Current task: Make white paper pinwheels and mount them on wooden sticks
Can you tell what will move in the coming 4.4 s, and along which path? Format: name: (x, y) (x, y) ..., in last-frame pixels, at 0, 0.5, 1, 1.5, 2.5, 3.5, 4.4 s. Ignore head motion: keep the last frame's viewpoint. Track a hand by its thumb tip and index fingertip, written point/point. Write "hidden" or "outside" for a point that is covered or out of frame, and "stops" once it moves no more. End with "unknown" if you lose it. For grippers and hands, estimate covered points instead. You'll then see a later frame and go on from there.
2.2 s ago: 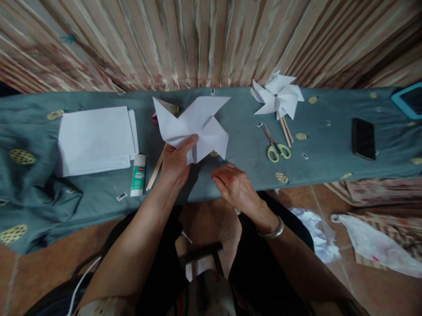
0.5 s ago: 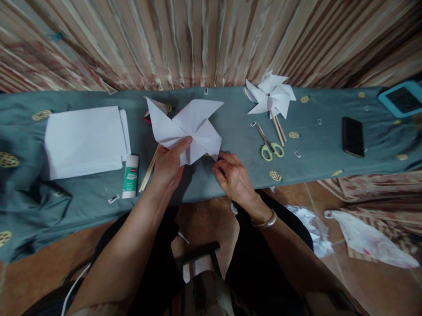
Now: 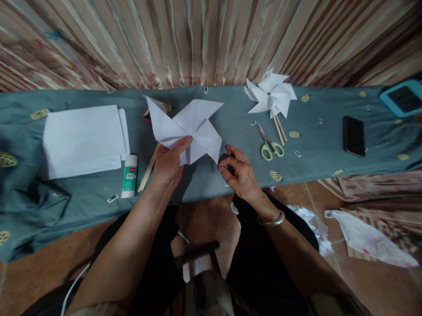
white paper pinwheel: (191, 136) (193, 137) (196, 138) (216, 147) (216, 148) (214, 147) (213, 146)
silver thumbtack: (218, 166) (219, 163) (221, 159) (222, 154) (223, 155) (221, 153) (219, 153)
left hand: (195, 137)/(187, 128) (198, 138)/(190, 132) (200, 139)/(193, 132) (221, 152)/(214, 143) (222, 155)/(217, 148) (220, 153)/(214, 148) (218, 153)/(212, 148)
right hand: (223, 168)/(219, 168) (217, 168)/(216, 169) (223, 170)/(220, 174) (225, 158)/(224, 159) (225, 158)/(225, 158) (223, 155)/(223, 156) (220, 153)/(236, 128)

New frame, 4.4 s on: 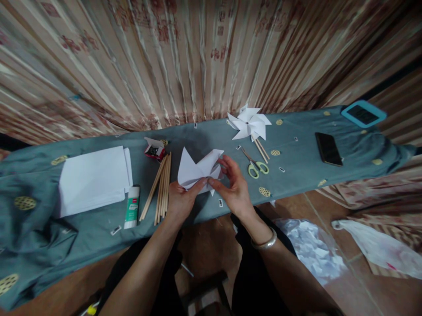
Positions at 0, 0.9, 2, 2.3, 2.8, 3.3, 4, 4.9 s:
white paper pinwheel: (203, 174) (204, 175) (194, 171) (198, 172) (200, 173) (200, 174) (200, 175) (201, 180)
silver thumbtack: (208, 179) (206, 179) (197, 175) (198, 175) (200, 176) (199, 177) (200, 177) (202, 183)
left hand: (208, 179)/(203, 175) (206, 180)/(203, 176) (195, 176)/(194, 172) (196, 176)/(194, 174) (197, 178)/(196, 179) (197, 178)/(197, 179) (199, 178)/(196, 176) (202, 183)/(196, 177)
right hand: (209, 179)/(221, 157) (207, 178)/(221, 156) (198, 175)/(216, 153) (199, 175)/(214, 154) (199, 176)/(212, 156) (200, 177)/(210, 159) (200, 175)/(209, 161) (203, 182)/(210, 173)

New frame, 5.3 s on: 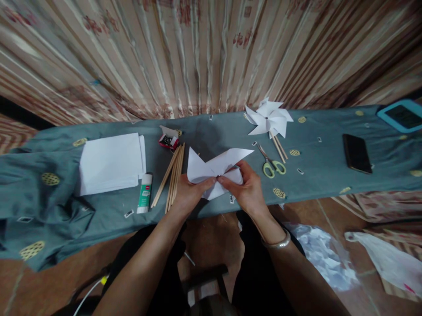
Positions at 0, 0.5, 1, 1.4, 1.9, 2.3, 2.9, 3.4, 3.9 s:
white paper pinwheel: (216, 175) (232, 173) (233, 187) (247, 200) (255, 202) (257, 203) (251, 205) stops
silver thumbtack: (217, 177) (233, 176) hidden hidden hidden hidden hidden hidden hidden
wooden stick: hidden (192, 166) (204, 159) (215, 183) (224, 186) (230, 186) (233, 188) stops
left hand: (217, 178)/(211, 171) (193, 169)/(195, 164) (205, 164)/(205, 160) (227, 178)/(221, 173) (233, 185)/(228, 180) (235, 189)/(234, 186) (234, 191)/(236, 189) (235, 190)/(236, 192) (234, 190)/(236, 193)
right hand: (217, 178)/(224, 169) (235, 177)/(241, 167) (239, 190)/(242, 173) (254, 196)/(260, 177) (256, 192)/(260, 176) (261, 195)/(263, 173) (257, 200)/(256, 181) (256, 206)/(257, 184) (255, 205)/(263, 179)

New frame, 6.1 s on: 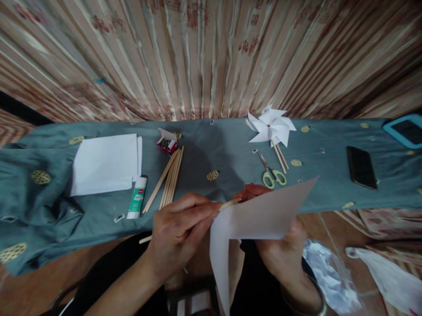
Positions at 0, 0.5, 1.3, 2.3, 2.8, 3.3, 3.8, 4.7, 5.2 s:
white paper pinwheel: (239, 222) (240, 215) (200, 152) (216, 145) (206, 144) (220, 157) (221, 158) (225, 162) (221, 158)
silver thumbtack: hidden hidden (200, 152) (216, 145) (206, 144) (220, 157) (221, 158) (225, 162) (221, 158)
wooden stick: (222, 207) (222, 204) (189, 206) (211, 197) (205, 196) (210, 202) (210, 213) (212, 208) (210, 203)
left hand: (215, 212)/(229, 208) (215, 210)/(229, 208) (202, 172)/(191, 169) (215, 198)/(210, 186) (212, 200)/(206, 188) (218, 209)/(210, 195) (221, 208)/(214, 195) (220, 210)/(212, 199) (216, 206)/(211, 197)
right hand: (244, 213)/(248, 193) (243, 207)/(244, 189) (232, 186)/(231, 178) (204, 212)/(206, 218) (216, 204)/(217, 206) (243, 189)/(244, 176) (231, 192)/(232, 182) (261, 175)/(264, 161) (245, 184)/(246, 174)

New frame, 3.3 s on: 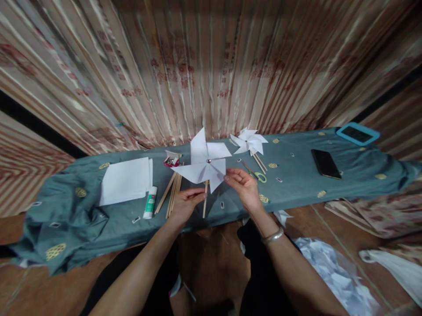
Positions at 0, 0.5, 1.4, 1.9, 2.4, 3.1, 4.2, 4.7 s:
right hand: (224, 177)/(227, 172) (217, 181)/(220, 178) (237, 170)/(241, 163) (227, 176)/(229, 172) (218, 182)/(220, 187) (233, 174)/(232, 178) (221, 180)/(223, 181) (212, 187)/(216, 191)

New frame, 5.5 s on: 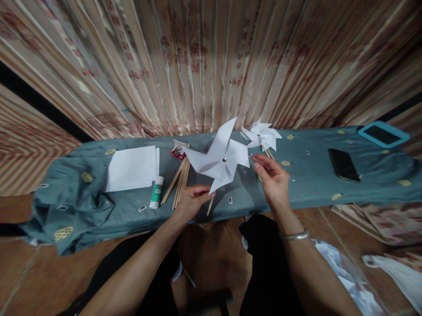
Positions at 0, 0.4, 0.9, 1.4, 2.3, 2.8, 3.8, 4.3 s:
white paper pinwheel: (224, 160) (224, 159) (219, 155) (217, 154) (218, 154) (226, 160) (216, 153) (214, 152)
silver thumbtack: (224, 160) (224, 159) (219, 155) (217, 154) (218, 154) (226, 160) (216, 153) (214, 152)
wooden stick: (213, 197) (214, 195) (212, 191) (211, 188) (209, 193) (213, 199) (210, 190) (210, 187)
left hand: (217, 194)/(216, 192) (218, 195)/(214, 192) (215, 191)/(212, 186) (214, 190)/(212, 185) (213, 190)/(211, 185) (218, 195)/(216, 190) (215, 189)/(210, 184) (214, 187)/(210, 183)
right hand: (253, 163)/(256, 157) (248, 167)/(249, 163) (238, 173)/(240, 169) (229, 176)/(229, 179) (240, 173)/(239, 178) (252, 167)/(254, 160) (236, 177)/(236, 178) (225, 182)/(226, 186)

